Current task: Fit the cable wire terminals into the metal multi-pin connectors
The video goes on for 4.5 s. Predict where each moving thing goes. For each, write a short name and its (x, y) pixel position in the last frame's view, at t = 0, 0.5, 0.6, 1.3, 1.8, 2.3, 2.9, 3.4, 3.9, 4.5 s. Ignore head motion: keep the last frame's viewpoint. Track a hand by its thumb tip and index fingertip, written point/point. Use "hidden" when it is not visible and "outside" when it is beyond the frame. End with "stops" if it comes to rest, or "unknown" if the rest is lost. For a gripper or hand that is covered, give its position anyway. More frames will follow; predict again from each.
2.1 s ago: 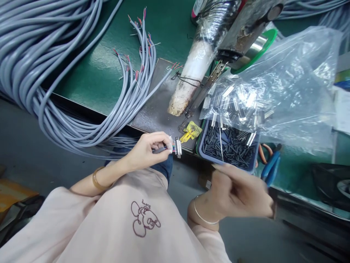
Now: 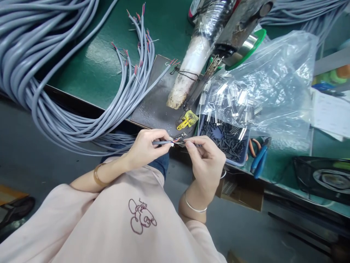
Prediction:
grey cable with coloured wires: (164, 142) (163, 146) (169, 148) (163, 136) (164, 128) (169, 119) (167, 123) (168, 120) (168, 119) (167, 122)
metal multi-pin connector: (180, 138) (181, 139) (182, 143) (172, 133) (174, 123) (179, 117) stops
left hand: (170, 144)/(170, 146) (174, 151)/(169, 147) (177, 152)/(173, 143) (169, 143)/(163, 141) (173, 133)/(161, 130) (174, 125)/(165, 121) stops
right hand: (187, 140)/(183, 143) (174, 145)/(171, 146) (181, 145)/(180, 137) (207, 143)/(203, 134) (179, 135)/(180, 137) (182, 127)/(181, 130) (213, 141)/(217, 137) (180, 130)/(181, 131) (181, 129)/(183, 131) (178, 128)/(180, 131)

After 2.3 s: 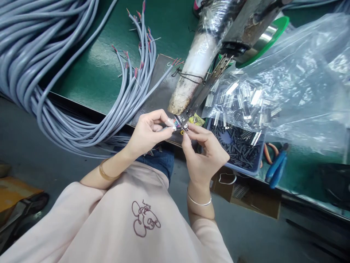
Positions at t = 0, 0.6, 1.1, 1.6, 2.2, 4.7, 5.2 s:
bundle of grey cables: (126, 103) (126, 103) (126, 103) (126, 103) (126, 103) (126, 105) (140, 108)
left hand: (176, 132)/(166, 128) (174, 134)/(164, 129) (177, 132)/(166, 128) (177, 132)/(166, 127) (176, 134)/(167, 130) (90, 148)/(97, 130) (115, 147)/(104, 136)
right hand: (184, 134)/(183, 137) (219, 153)/(224, 149) (182, 137)/(184, 139) (184, 136)/(186, 139) (181, 135)/(182, 138) unknown

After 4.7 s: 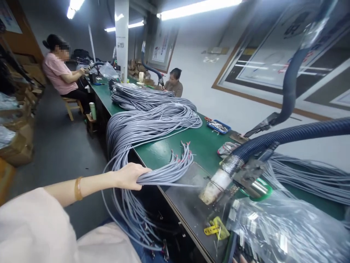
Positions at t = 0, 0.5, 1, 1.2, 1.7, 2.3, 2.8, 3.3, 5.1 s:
grey cable with coloured wires: hidden hidden hidden (155, 155) (169, 175) (177, 156) (204, 248) (198, 225) (196, 223)
bundle of grey cables: (164, 175) (163, 182) (159, 180) (173, 182) stops
left hand: (139, 185)/(149, 177) (151, 198)/(146, 184) (146, 172)/(146, 174) (148, 169)/(146, 170) (170, 175)/(168, 177) (176, 174)/(175, 172) (208, 250)/(205, 247) (207, 235)/(202, 232) (204, 232)/(197, 234)

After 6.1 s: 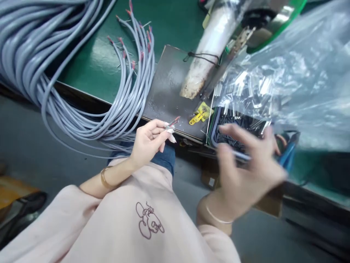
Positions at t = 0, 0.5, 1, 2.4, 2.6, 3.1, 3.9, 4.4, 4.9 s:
grey cable with coloured wires: (167, 128) (175, 136) (180, 140) (164, 130) (175, 135) (179, 138) (177, 134) (175, 126) (180, 119)
metal multi-pin connector: hidden hidden hidden hidden (258, 138) (200, 137) (196, 135) (202, 129) (193, 119)
left hand: (179, 129)/(169, 129) (189, 140)/(180, 147) (193, 144)/(180, 149) (177, 136)/(166, 136) (185, 138)/(176, 138) (190, 143)/(186, 144) (190, 139)/(182, 139) (187, 128)/(175, 128) (192, 120)/(177, 121)

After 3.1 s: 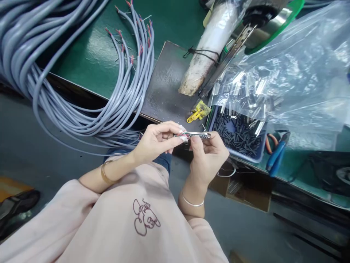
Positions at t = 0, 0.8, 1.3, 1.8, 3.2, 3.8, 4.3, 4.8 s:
grey cable with coloured wires: (178, 135) (175, 131) (173, 123) (179, 116) (177, 114) (177, 116) (176, 126) (176, 131)
metal multi-pin connector: (198, 135) (193, 133) (199, 128) (192, 117) (193, 115) (192, 115) (186, 131) (184, 139)
left hand: (188, 140)/(184, 142) (189, 136)/(180, 137) (186, 126)/(174, 126) (191, 118)/(175, 118) (192, 115)/(177, 115) (187, 118)/(177, 116) (187, 131)/(182, 125) (187, 138)/(183, 132)
right hand: (192, 133)/(193, 142) (194, 136)/(199, 141) (198, 135)/(200, 137) (193, 128)/(191, 131) (193, 125)/(193, 128) (189, 126)/(189, 129) (221, 130)/(217, 132) (186, 131)/(183, 134)

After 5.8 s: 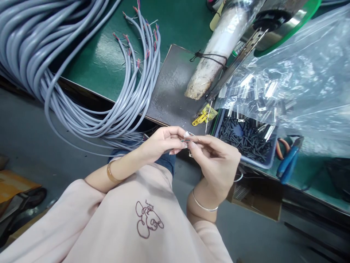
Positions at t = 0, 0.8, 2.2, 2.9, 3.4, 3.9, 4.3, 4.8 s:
grey cable with coloured wires: (181, 141) (182, 141) (186, 123) (185, 116) (183, 118) (184, 116) (181, 125) (184, 127)
metal multi-pin connector: (191, 151) hidden (197, 122) (202, 114) (198, 115) (200, 115) (199, 121) (198, 124)
left hand: (190, 149)/(187, 139) (190, 151)/(187, 142) (195, 126)/(182, 125) (197, 118)/(186, 116) (196, 121)/(186, 120) (195, 120)/(187, 118) (193, 131)/(190, 122) (195, 130)/(185, 126)
right hand: (189, 141)/(184, 139) (189, 143)/(183, 141) (198, 133)/(199, 136) (201, 127)/(201, 132) (201, 126)/(199, 132) (199, 126)/(198, 132) (200, 129)/(201, 136) (201, 132)/(202, 139)

